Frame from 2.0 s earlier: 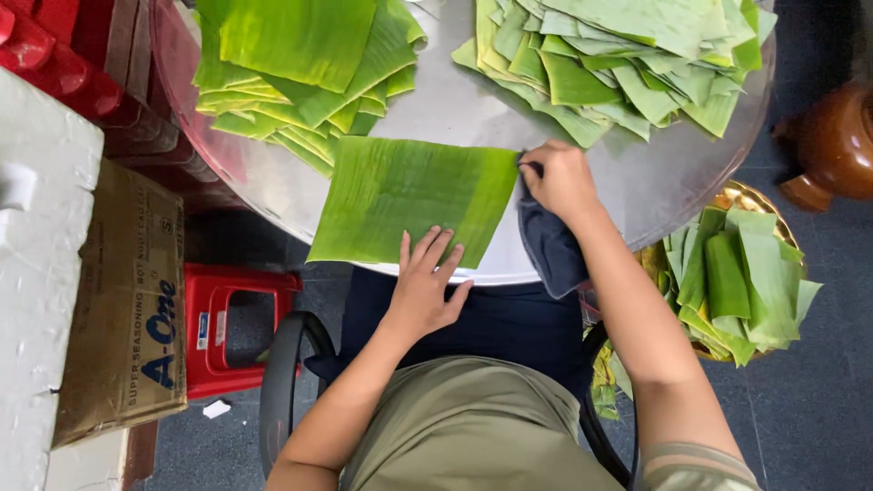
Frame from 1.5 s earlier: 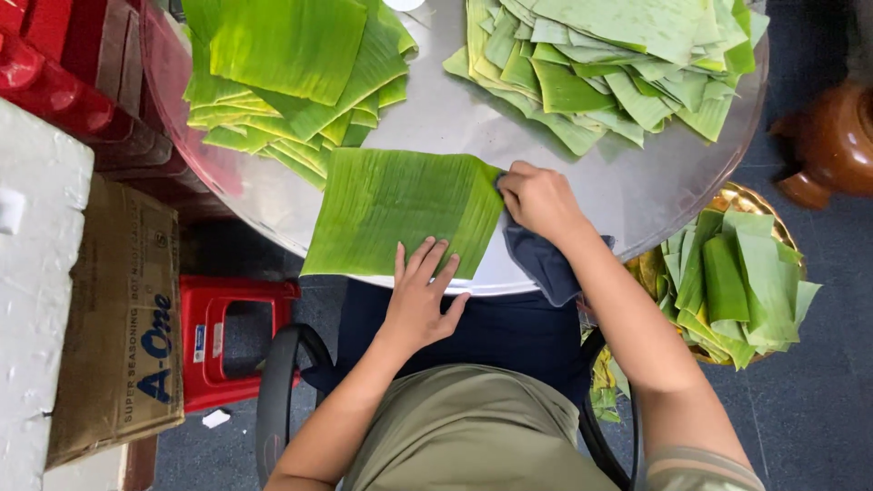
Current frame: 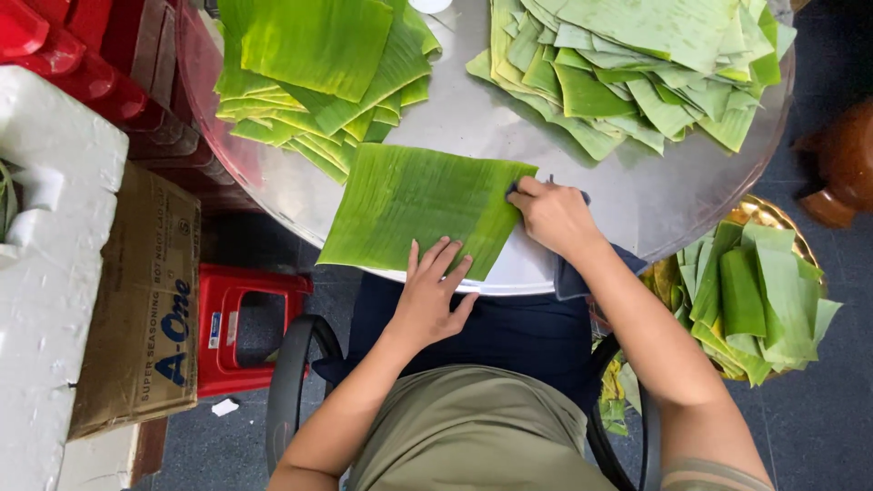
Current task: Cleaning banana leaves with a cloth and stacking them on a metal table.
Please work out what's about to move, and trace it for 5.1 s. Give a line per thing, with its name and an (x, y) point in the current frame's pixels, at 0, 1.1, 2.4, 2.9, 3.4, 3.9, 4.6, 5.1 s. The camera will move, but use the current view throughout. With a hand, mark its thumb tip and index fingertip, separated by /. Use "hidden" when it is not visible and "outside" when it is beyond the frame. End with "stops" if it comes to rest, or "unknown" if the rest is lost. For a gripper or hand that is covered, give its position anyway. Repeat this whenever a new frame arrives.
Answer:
dark navy cloth: (576, 256) (567, 269) (542, 276) (535, 278) (534, 277) (521, 285) (507, 282) (503, 280)
left hand: (474, 294)/(470, 261) (473, 314)/(476, 276) (464, 343)/(481, 278) (464, 341)/(481, 276) (464, 341)/(481, 276) (461, 341)/(480, 277) (464, 342)/(479, 276) (467, 334)/(481, 274)
right hand: (524, 202)/(516, 202) (496, 257)/(491, 256) (507, 235)/(489, 225) (505, 238)/(481, 228) (509, 235)/(486, 222) (489, 248)/(472, 240) (475, 240)/(454, 230) (474, 229)/(447, 219)

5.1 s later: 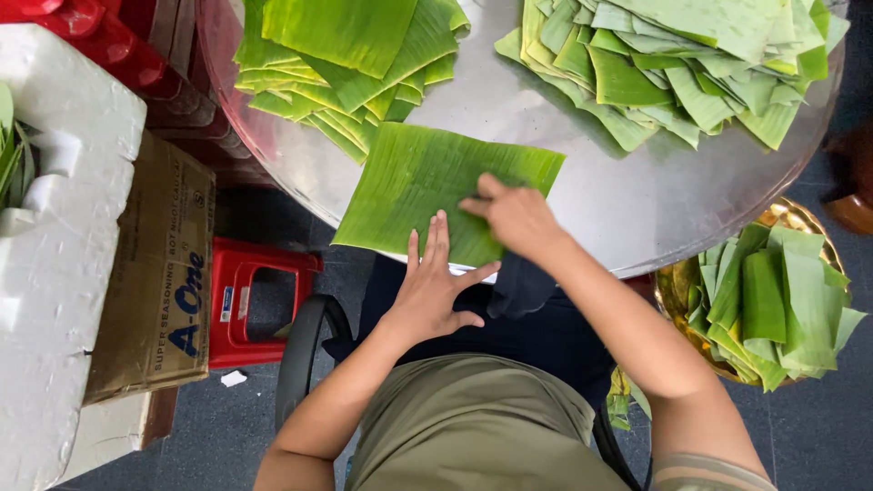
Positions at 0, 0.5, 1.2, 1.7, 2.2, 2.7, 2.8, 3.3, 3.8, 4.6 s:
large rectangular banana leaf piece: (449, 194) (450, 193) (450, 195) (449, 195) (449, 196) (450, 196) (449, 196) (446, 200) (449, 202) (464, 216)
dark navy cloth: (520, 273) (515, 283) (542, 290) (539, 288) (572, 270) (577, 279) (574, 283) (572, 284) (578, 283) (675, 298)
left hand: (481, 326)/(499, 265) (480, 324)/(492, 272) (478, 332)/(503, 275) (475, 334)/(503, 276) (472, 333)/(501, 273) (473, 331)/(504, 271) (472, 332)/(503, 272) (472, 335)/(501, 276) (461, 309)/(473, 256) (338, 170)/(343, 155)
right hand: (493, 218)/(466, 207) (490, 268)/(470, 254) (528, 264)/(512, 254) (529, 258)/(506, 251) (573, 206)/(556, 194) (570, 212)/(546, 197) (572, 212)/(547, 196) (569, 210)/(545, 197) (592, 207)/(587, 182) (727, 267)/(733, 248)

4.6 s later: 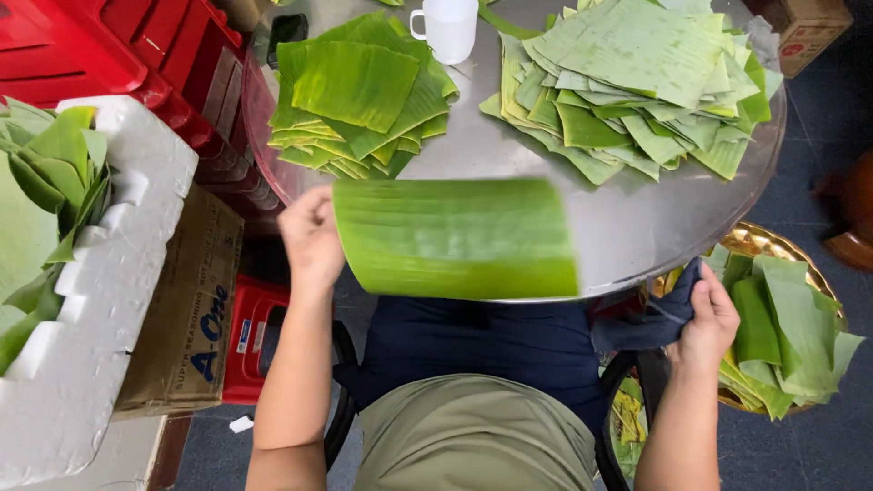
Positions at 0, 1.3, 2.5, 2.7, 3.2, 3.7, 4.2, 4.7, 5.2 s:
large rectangular banana leaf piece: (454, 237) (511, 228) (498, 237) (501, 236) (506, 238) (501, 236) (310, 82) (330, 76) (348, 77)
dark navy cloth: (657, 316) (441, 248) (560, 203) (572, 192) (522, 277) (708, 335) (674, 325) (673, 322) (648, 316)
left hand: (349, 201)/(353, 188) (409, 263)/(408, 231) (421, 260)/(444, 252) (422, 262)/(444, 252) (422, 271)/(442, 254) (445, 296)/(473, 276) (289, 108)/(287, 86) (359, 124)/(287, 89) (471, 186)/(472, 164)
right hand: (698, 283)/(704, 267) (411, 267)/(406, 255) (557, 205)/(559, 191) (569, 186)/(569, 168) (514, 292)/(511, 269) (778, 318)/(779, 303) (718, 299)/(732, 289) (691, 297)/(706, 285) (642, 315)/(672, 287)

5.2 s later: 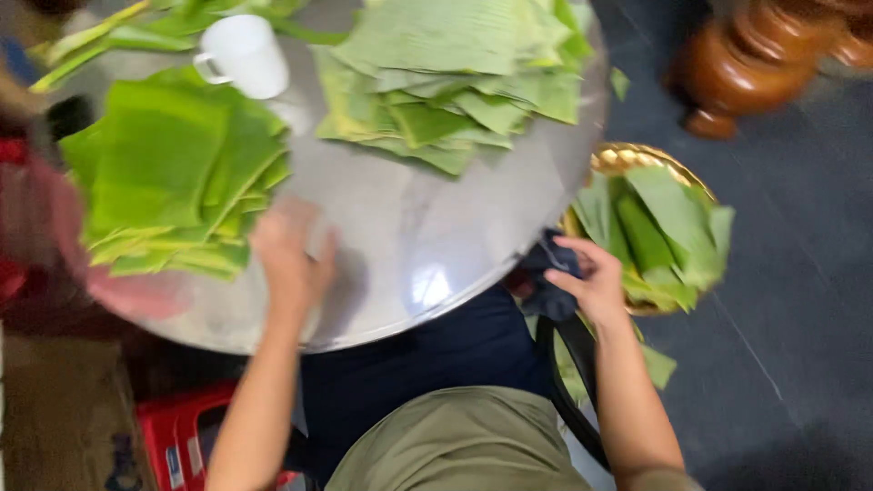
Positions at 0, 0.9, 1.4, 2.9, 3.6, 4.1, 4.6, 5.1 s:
dark navy cloth: (548, 277) (522, 364) (482, 351) (372, 262) (365, 242) (434, 335) (526, 275) (527, 276)
square banana leaf piece: (439, 30) (439, 30) (439, 30) (439, 30) (439, 30) (439, 30) (439, 30) (452, 11)
left hand: (330, 230)/(319, 210) (512, 345)/(527, 336) (407, 335)/(410, 330) (280, 285)/(283, 278) (293, 278)/(293, 275) (426, 315)/(422, 299) (503, 149)/(494, 153) (490, 62)/(497, 63)
right hand: (543, 278)/(558, 241) (534, 364)/(558, 358) (534, 333)/(551, 323) (438, 232)/(440, 218) (443, 229)/(444, 225) (452, 317)/(464, 317) (554, 258)/(552, 248) (553, 265)/(543, 253)

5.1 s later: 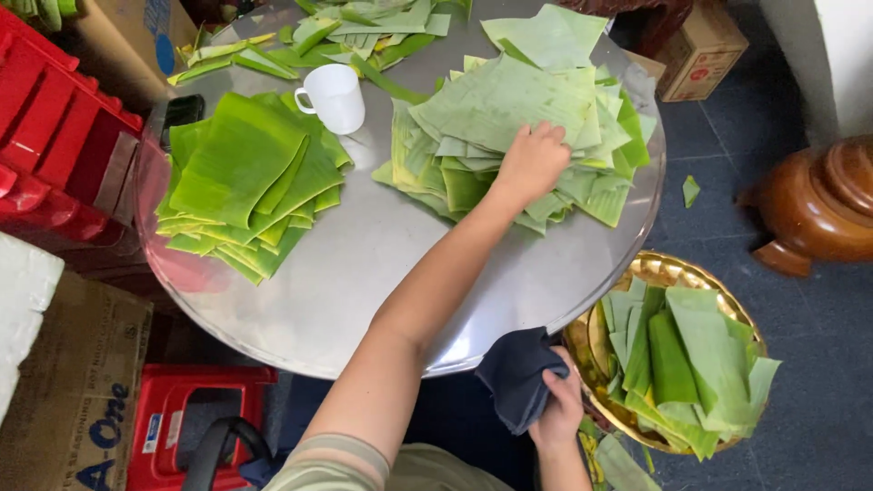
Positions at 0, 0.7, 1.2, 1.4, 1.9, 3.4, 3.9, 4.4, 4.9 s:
dark navy cloth: (520, 375) (514, 375) (503, 383) (488, 372) (323, 302) (343, 277) (395, 250) (389, 263) (369, 314)
square banana leaf piece: (524, 106) (518, 133) (388, 290) (384, 292) (387, 282) (371, 305) (362, 313) (370, 306) (378, 305)
left hand: (546, 160)/(553, 162) (498, 171)/(495, 187) (276, 307)/(279, 307) (291, 320)/(289, 317) (288, 331)/(287, 321) (313, 338)/(285, 304) stops
right hand: (548, 374)/(543, 357) (541, 381)/(537, 364) (545, 386)/(543, 358) (514, 370)/(524, 345) (292, 322)/(286, 297) (350, 277)/(330, 262) (386, 252)/(377, 233) (377, 270)/(364, 249) (358, 325)/(346, 299)

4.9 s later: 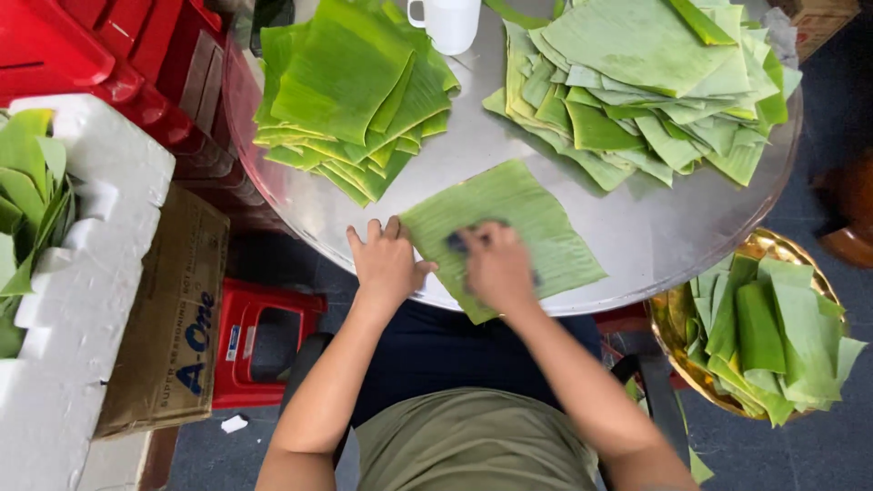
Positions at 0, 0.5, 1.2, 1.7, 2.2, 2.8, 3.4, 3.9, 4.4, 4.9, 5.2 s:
dark navy cloth: (484, 248) (474, 274) (771, 312) (738, 303) (456, 253) (470, 192) (477, 190) (473, 189) (430, 230) (501, 173) (439, 253)
left hand: (430, 267)/(402, 226) (431, 266)/(405, 226) (485, 321)/(492, 322) (426, 207)/(427, 208) (412, 232)/(409, 229) (410, 237)/(408, 231) (430, 217)/(405, 209) (225, 256)/(224, 273) (340, 280)/(314, 291) (390, 301)/(369, 306) (373, 277)/(359, 274)
right hand: (473, 259)/(460, 231) (460, 293)/(442, 267) (784, 290)/(765, 260) (790, 293)/(760, 266) (436, 264)/(430, 243) (459, 205)/(442, 189) (471, 186)/(464, 170) (469, 187)/(462, 171) (424, 250)/(398, 234) (482, 184)/(475, 168) (437, 277)/(413, 265)

